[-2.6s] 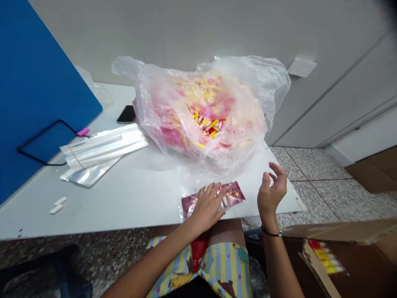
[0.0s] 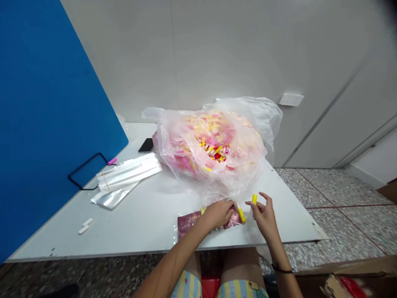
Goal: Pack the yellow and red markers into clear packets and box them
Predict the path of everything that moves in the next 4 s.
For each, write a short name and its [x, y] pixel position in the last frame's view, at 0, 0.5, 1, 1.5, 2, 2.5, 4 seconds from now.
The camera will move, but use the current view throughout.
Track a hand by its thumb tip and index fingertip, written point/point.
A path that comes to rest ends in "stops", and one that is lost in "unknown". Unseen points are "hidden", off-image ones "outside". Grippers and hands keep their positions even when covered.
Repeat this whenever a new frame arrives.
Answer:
yellow-capped white marker: [254, 205] [241, 212] [248, 203] [237, 211] [235, 211] [233, 213] [233, 217]
right hand: [250, 201]/[257, 196] [240, 207]/[245, 201] [247, 202]/[253, 196] [237, 205]/[236, 200] [234, 212]/[231, 206] [232, 209]/[231, 204] [231, 202]/[233, 198]

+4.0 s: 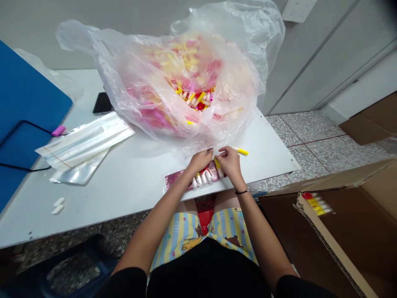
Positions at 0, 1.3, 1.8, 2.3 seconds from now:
yellow-capped white marker: [240, 151] hidden [239, 163] [233, 153]
right hand: [216, 156]/[218, 152] [231, 163]/[228, 155] [236, 156]/[234, 147] [228, 152]/[230, 145]

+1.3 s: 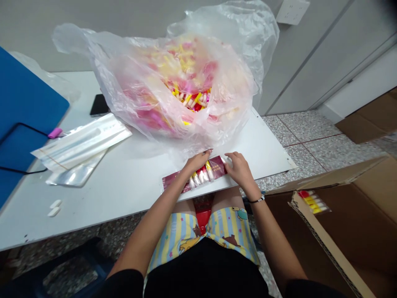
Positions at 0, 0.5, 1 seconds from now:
yellow-capped white marker: hidden [233, 163] [228, 154]
right hand: [227, 163]/[224, 155] [232, 156]/[230, 148] [224, 153]/[226, 146]

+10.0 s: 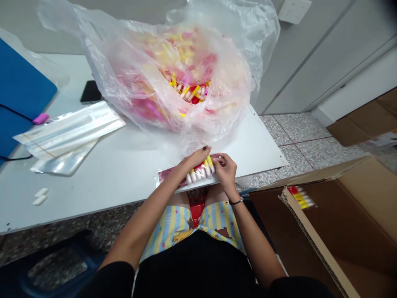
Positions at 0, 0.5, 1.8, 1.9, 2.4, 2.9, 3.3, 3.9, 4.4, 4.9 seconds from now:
clear packet of markers: [190, 174] [209, 182] [216, 186] [216, 185] [217, 185] [216, 186] [218, 187] [220, 186] [216, 181] [218, 178]
dark red printed card: [192, 172] [215, 176] [222, 178] [223, 178] [224, 176] [223, 177] [223, 177] [223, 174] [223, 168] [225, 165]
yellow-capped white marker: [211, 164] [226, 163] [233, 168] [232, 169] [231, 169] [226, 170] [226, 172] [224, 170] [224, 166] [226, 162]
left hand: [211, 147]/[208, 153] [222, 152]/[218, 162] [233, 156]/[227, 167] [233, 158]/[224, 167] [230, 160]/[223, 170] [225, 160]/[217, 170] [227, 165]/[218, 173] [224, 162]/[215, 173] [222, 158]/[211, 170] [220, 155]/[219, 165]
right hand: [215, 159]/[214, 155] [233, 159]/[229, 164] [234, 161]/[231, 164] [235, 160]/[231, 165] [237, 164]/[238, 175] [230, 164]/[228, 173] [229, 164]/[230, 174] [230, 162]/[232, 170] [229, 159]/[233, 170] [236, 154]/[230, 168]

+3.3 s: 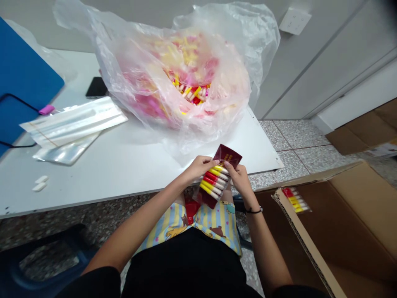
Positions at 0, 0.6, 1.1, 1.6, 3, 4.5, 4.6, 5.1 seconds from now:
clear packet of markers: [213, 184] [215, 182] [211, 178] [214, 174] [216, 154] [226, 152] [223, 151] [224, 156]
dark red printed card: [219, 174] [219, 172] [219, 166] [221, 162] [222, 149] [236, 137] [235, 133] [236, 134]
yellow-capped white marker: [221, 170] [220, 167] [220, 163] [222, 160] hidden hidden hidden hidden
left hand: [222, 162]/[214, 170] [220, 160]/[211, 170] [218, 155]/[207, 166] [216, 152]/[215, 163] [214, 144]/[215, 147] [224, 138]/[220, 148] [222, 134]/[214, 147] [223, 136]/[218, 146]
right hand: [225, 162]/[226, 173] [226, 159]/[228, 169] [225, 156]/[229, 168] [232, 152]/[226, 166] [225, 150]/[214, 148] [239, 144]/[234, 158] [235, 145]/[228, 155] [240, 139]/[236, 157]

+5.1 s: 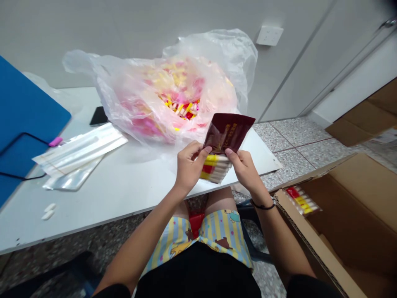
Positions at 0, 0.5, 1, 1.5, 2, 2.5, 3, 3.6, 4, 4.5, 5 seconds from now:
clear packet of markers: [215, 166] [215, 163] [216, 160] [220, 163] [231, 158] [202, 170] [185, 175] [180, 180] [169, 183] [172, 187] [182, 185]
dark red printed card: [223, 144] [224, 140] [223, 145] [232, 147] [249, 144] [219, 154] [278, 118] [249, 159] [241, 163] [224, 163] [224, 163]
left hand: [211, 148]/[208, 157] [210, 148]/[207, 158] [208, 149]/[208, 157] [208, 151]/[205, 140] [161, 159]/[160, 154] [220, 179]/[210, 147] [195, 180]/[197, 149] [186, 194]/[178, 170] [172, 196]/[165, 173] [195, 184]/[189, 169] [204, 187]/[198, 165]
right hand: [227, 149]/[228, 165] [227, 150]/[220, 154] [226, 155]/[218, 152] [237, 148]/[230, 147] [263, 129]/[248, 140] [225, 147]/[220, 150] [329, 112]/[307, 114] [262, 164]/[276, 158] [255, 167]/[265, 160] [195, 122]/[191, 122] [195, 112]/[194, 109]

